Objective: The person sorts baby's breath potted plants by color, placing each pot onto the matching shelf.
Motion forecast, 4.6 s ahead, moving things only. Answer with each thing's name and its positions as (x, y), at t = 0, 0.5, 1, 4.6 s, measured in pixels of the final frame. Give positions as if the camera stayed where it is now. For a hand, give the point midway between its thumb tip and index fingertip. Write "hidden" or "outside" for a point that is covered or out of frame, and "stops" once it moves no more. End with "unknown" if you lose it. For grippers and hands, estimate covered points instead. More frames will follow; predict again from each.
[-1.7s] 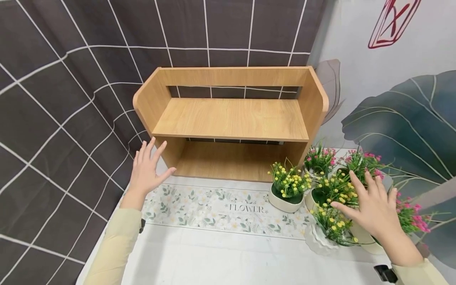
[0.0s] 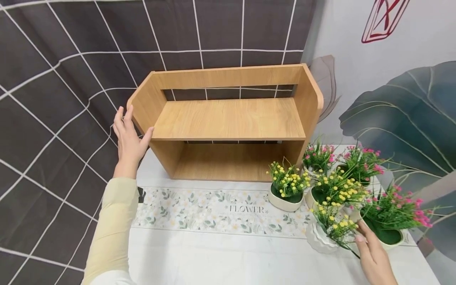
yellow flowers in white ribbed pot: (328, 230) (328, 230) (328, 230) (284, 232)
left hand: (143, 116) (139, 112) (136, 110) (136, 117)
right hand: (365, 227) (355, 238) (344, 238) (283, 233)

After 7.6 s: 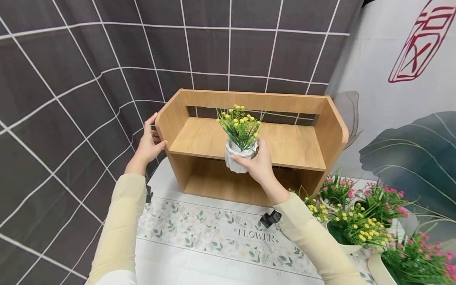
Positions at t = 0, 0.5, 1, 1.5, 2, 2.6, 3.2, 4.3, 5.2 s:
yellow flowers in white ribbed pot: (240, 144) (237, 140) (234, 137) (232, 134) (230, 133) (223, 131) (217, 129) (206, 124) (206, 123)
right hand: (244, 146) (244, 141) (241, 141) (240, 139) (242, 144) (234, 146) (228, 142) (218, 136) (219, 133)

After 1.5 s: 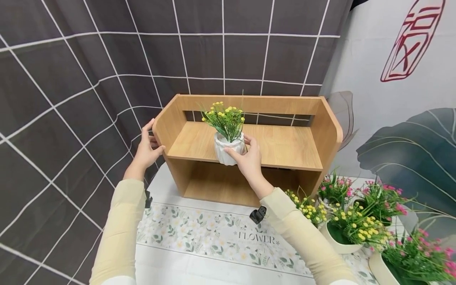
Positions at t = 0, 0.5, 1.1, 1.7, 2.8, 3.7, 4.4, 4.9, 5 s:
yellow flowers in white ribbed pot: (228, 137) (226, 136) (220, 134) (213, 132) (203, 128) stops
right hand: (237, 141) (239, 146) (231, 149) (224, 145) (214, 139) (216, 136) (222, 149) (228, 168) (229, 171)

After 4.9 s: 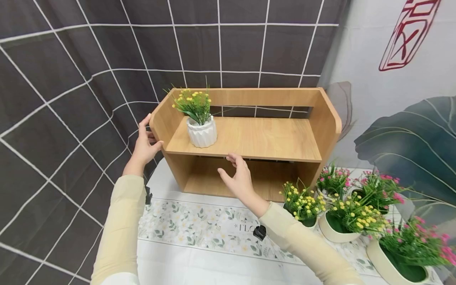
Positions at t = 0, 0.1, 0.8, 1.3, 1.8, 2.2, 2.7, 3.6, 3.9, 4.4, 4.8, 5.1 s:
yellow flowers in cream oval pot: (304, 206) (304, 206) (304, 206) (304, 206) (304, 206) (304, 206) (304, 206) (296, 208) (293, 208) (285, 214) (283, 217) (282, 216)
right hand: (226, 162) (228, 166) (249, 191) (273, 216) (291, 233) (303, 235) (315, 230) (307, 222) (306, 222) (297, 225) (293, 227) (293, 225)

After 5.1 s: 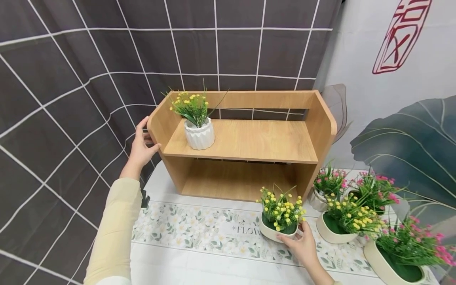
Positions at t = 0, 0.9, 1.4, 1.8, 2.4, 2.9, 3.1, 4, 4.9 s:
yellow flowers in cream oval pot: (279, 216) (280, 199) (278, 171) (272, 153) (262, 139) (252, 136) (251, 135) (244, 133) (238, 125)
right hand: (291, 227) (292, 209) (289, 186) (282, 167) (272, 146) (262, 144) (261, 142) (258, 139) (250, 131)

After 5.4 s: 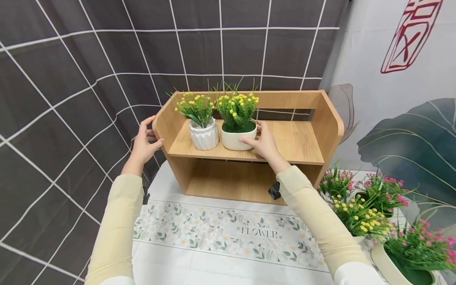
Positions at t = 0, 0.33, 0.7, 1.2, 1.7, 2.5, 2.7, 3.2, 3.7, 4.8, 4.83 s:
right hand: (250, 129) (250, 128) (249, 128) (252, 128) (263, 141) (277, 180) (281, 190) (299, 209) (313, 229) (362, 241) (362, 240)

